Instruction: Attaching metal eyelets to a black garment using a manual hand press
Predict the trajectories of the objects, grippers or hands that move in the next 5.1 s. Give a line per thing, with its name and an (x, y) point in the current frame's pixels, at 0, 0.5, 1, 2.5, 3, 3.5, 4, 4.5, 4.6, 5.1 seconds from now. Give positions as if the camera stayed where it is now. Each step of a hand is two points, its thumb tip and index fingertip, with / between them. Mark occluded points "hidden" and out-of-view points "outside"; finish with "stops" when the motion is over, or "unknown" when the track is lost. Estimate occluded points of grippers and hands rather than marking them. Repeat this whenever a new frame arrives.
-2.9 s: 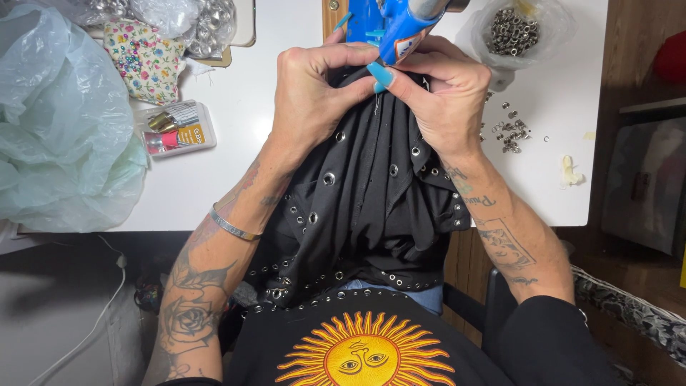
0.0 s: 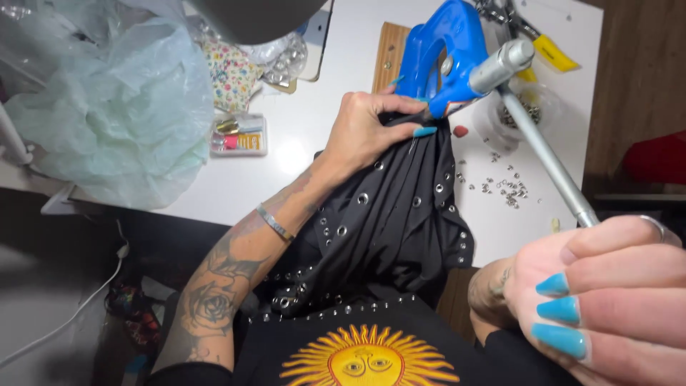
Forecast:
black garment with eyelets: (381, 214) (389, 218) (405, 219) (409, 229) (412, 223) (415, 230) (405, 230) (398, 233) stops
small silver eyelet: hidden hidden hidden hidden hidden hidden (515, 179) (436, 123) (432, 123) (429, 128)
left hand: (430, 125)/(429, 102) (427, 127)/(428, 101) (439, 136)/(437, 105) (406, 173)/(392, 173) (388, 164)/(381, 166) (394, 167)/(384, 170) (385, 168)/(377, 170) (390, 171)/(381, 177) stops

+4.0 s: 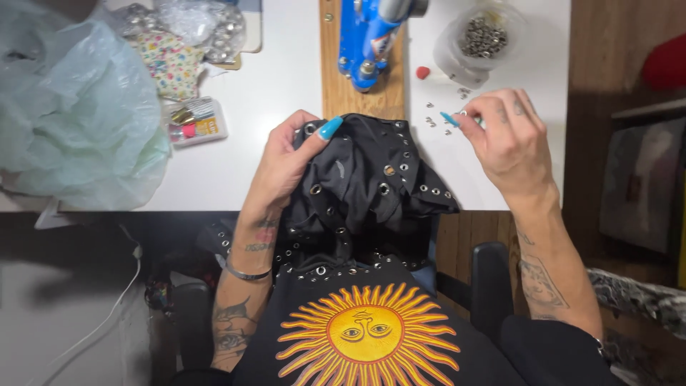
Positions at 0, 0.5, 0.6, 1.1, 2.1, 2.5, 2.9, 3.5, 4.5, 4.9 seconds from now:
black garment with eyelets: (362, 188) (351, 191) (351, 191) (352, 194) (359, 193) (362, 177) (357, 172) (355, 163) (371, 157) (372, 155)
small silver eyelet: (459, 114) (364, 71) (362, 72) (363, 77) (372, 76) hidden hidden hidden hidden hidden
left hand: (329, 129)/(324, 132) (329, 130)/(325, 138) (330, 130)/(326, 138) (332, 131)/(327, 141) (360, 126)/(350, 126) (349, 89)/(342, 88) (341, 66)/(334, 65) (345, 58)/(334, 66) (356, 56)/(345, 57) (359, 54)/(344, 60)
right hand: (455, 111)/(471, 114) (369, 65)/(382, 58) (368, 67)/(380, 59) (366, 71)/(374, 56) (402, 101)/(399, 114) (403, 58)/(401, 77) (393, 37)/(391, 55) (387, 40)/(400, 52) (511, 98)/(521, 86) (457, 157)/(458, 123)

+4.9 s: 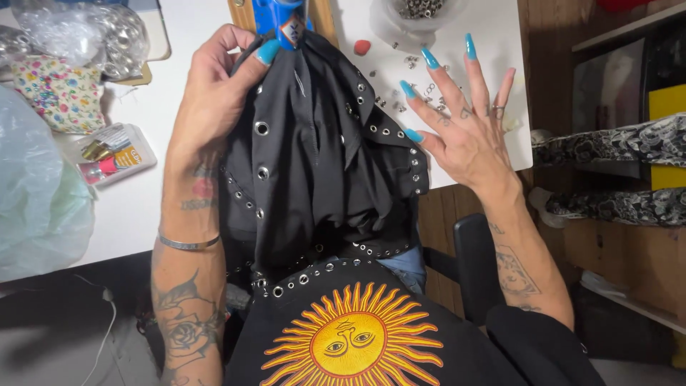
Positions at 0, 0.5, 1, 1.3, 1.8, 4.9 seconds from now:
black garment with eyelets: (316, 161) (321, 161) (315, 178) (317, 179) (306, 196) (310, 188)
small silver eyelet washer: hidden hidden (447, 191) (435, 130) (277, 57) hidden
left hand: (272, 48)/(256, 58) (274, 46)/(259, 56) (268, 52)/(254, 61) (269, 54)/(257, 57) (260, 61)/(249, 70) (263, 60)/(251, 71)
right hand: (415, 137)/(408, 100) (433, 153)/(424, 129) (455, 186)/(450, 191) (441, 134)/(443, 131) (284, 56)/(290, 57) unknown

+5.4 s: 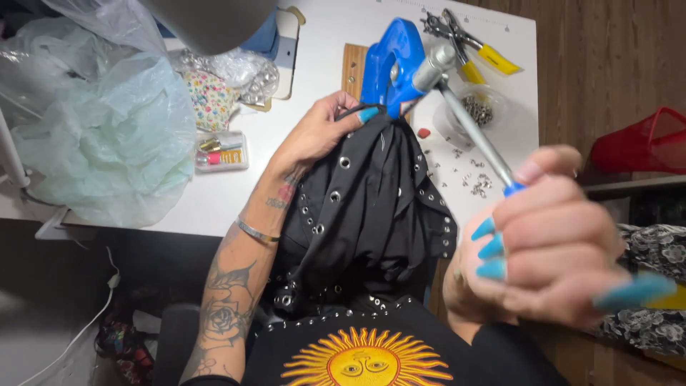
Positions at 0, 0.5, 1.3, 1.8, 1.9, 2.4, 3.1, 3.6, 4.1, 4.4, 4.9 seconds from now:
black garment with eyelets: (370, 220) (366, 217) (376, 214) (378, 212) (381, 211) (375, 215) (373, 278) (376, 277) (364, 270) (371, 271) (436, 260)
metal lever of the blue hand press: (477, 137) (478, 29) (470, 37) (470, 37) (470, 37) (470, 37) hidden hidden hidden hidden hidden
left hand: (368, 113)/(359, 118) (368, 117)/(360, 118) (375, 104)/(368, 104) (380, 99)/(374, 101) (382, 99)/(376, 101) (377, 109)/(370, 111) (344, 277)/(356, 286) (339, 286)/(357, 298) (354, 286)/(362, 294) (373, 260)/(371, 261) (411, 301)/(412, 277)
right hand: (572, 250)/(499, 288) (571, 50)/(580, 39) (419, 119)/(420, 117) (408, 125)/(415, 115) (415, 120)/(415, 119) (421, 118)/(419, 116) (435, 300)/(433, 310) (414, 340)/(397, 337) (395, 335)/(392, 342) (421, 292)/(419, 298) (452, 192)/(456, 189)

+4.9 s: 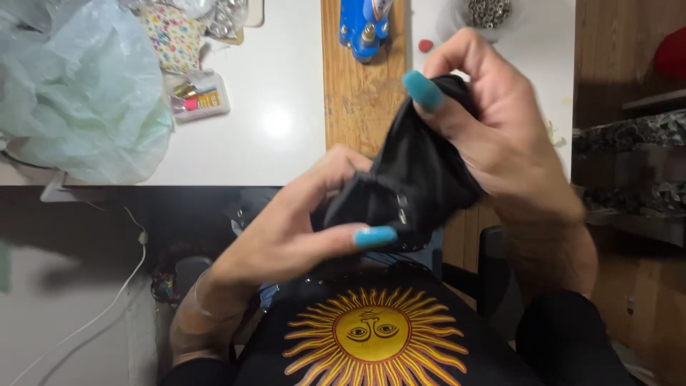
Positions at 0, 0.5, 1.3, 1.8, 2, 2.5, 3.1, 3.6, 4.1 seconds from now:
black garment with eyelets: (402, 182) (359, 173) (364, 172) (358, 170) (360, 171) (356, 176) (348, 177) (339, 193) (387, 192)
left hand: (376, 231)/(379, 206) (331, 148)/(323, 150) (311, 135)/(320, 136) (313, 134)/(323, 135) (314, 133)/(325, 133) (315, 137)/(333, 130) (313, 140)/(332, 127) (336, 139)/(335, 150) (379, 133)/(365, 142)
right hand: (412, 91)/(426, 91) (368, 89)/(391, 72) (458, 103)/(475, 102) (436, 99)/(467, 92) (441, 97)/(463, 96) (379, 22)/(398, 21) (360, 25)/(368, 15) (368, 140)/(357, 88) (446, 90)/(443, 85)

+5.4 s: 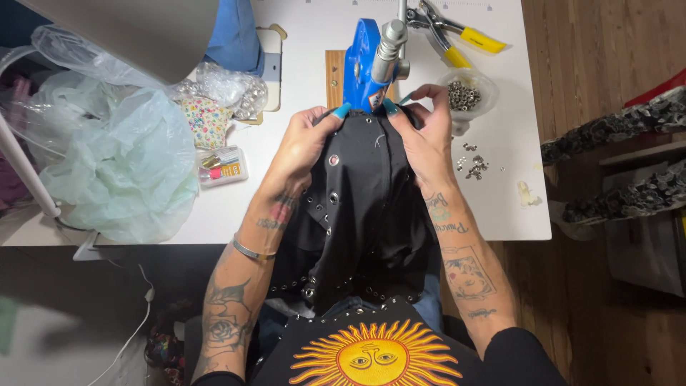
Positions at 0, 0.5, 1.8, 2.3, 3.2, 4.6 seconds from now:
black garment with eyelets: (359, 209) (362, 206) (357, 198) (368, 195) (375, 187) (376, 187)
small silver eyelet washer: hidden hidden hidden hidden (463, 154) (474, 226)
left hand: (343, 115)/(339, 125) (342, 109)/(338, 119) (346, 99)/(336, 116) (346, 100)/(338, 114) (351, 96)/(341, 110) (352, 98)/(344, 109)
right hand: (388, 107)/(413, 97) (384, 101)/(412, 92) (386, 105)/(406, 93) (428, 92)/(447, 79) (463, 189)/(472, 160) (469, 230)/(474, 219)

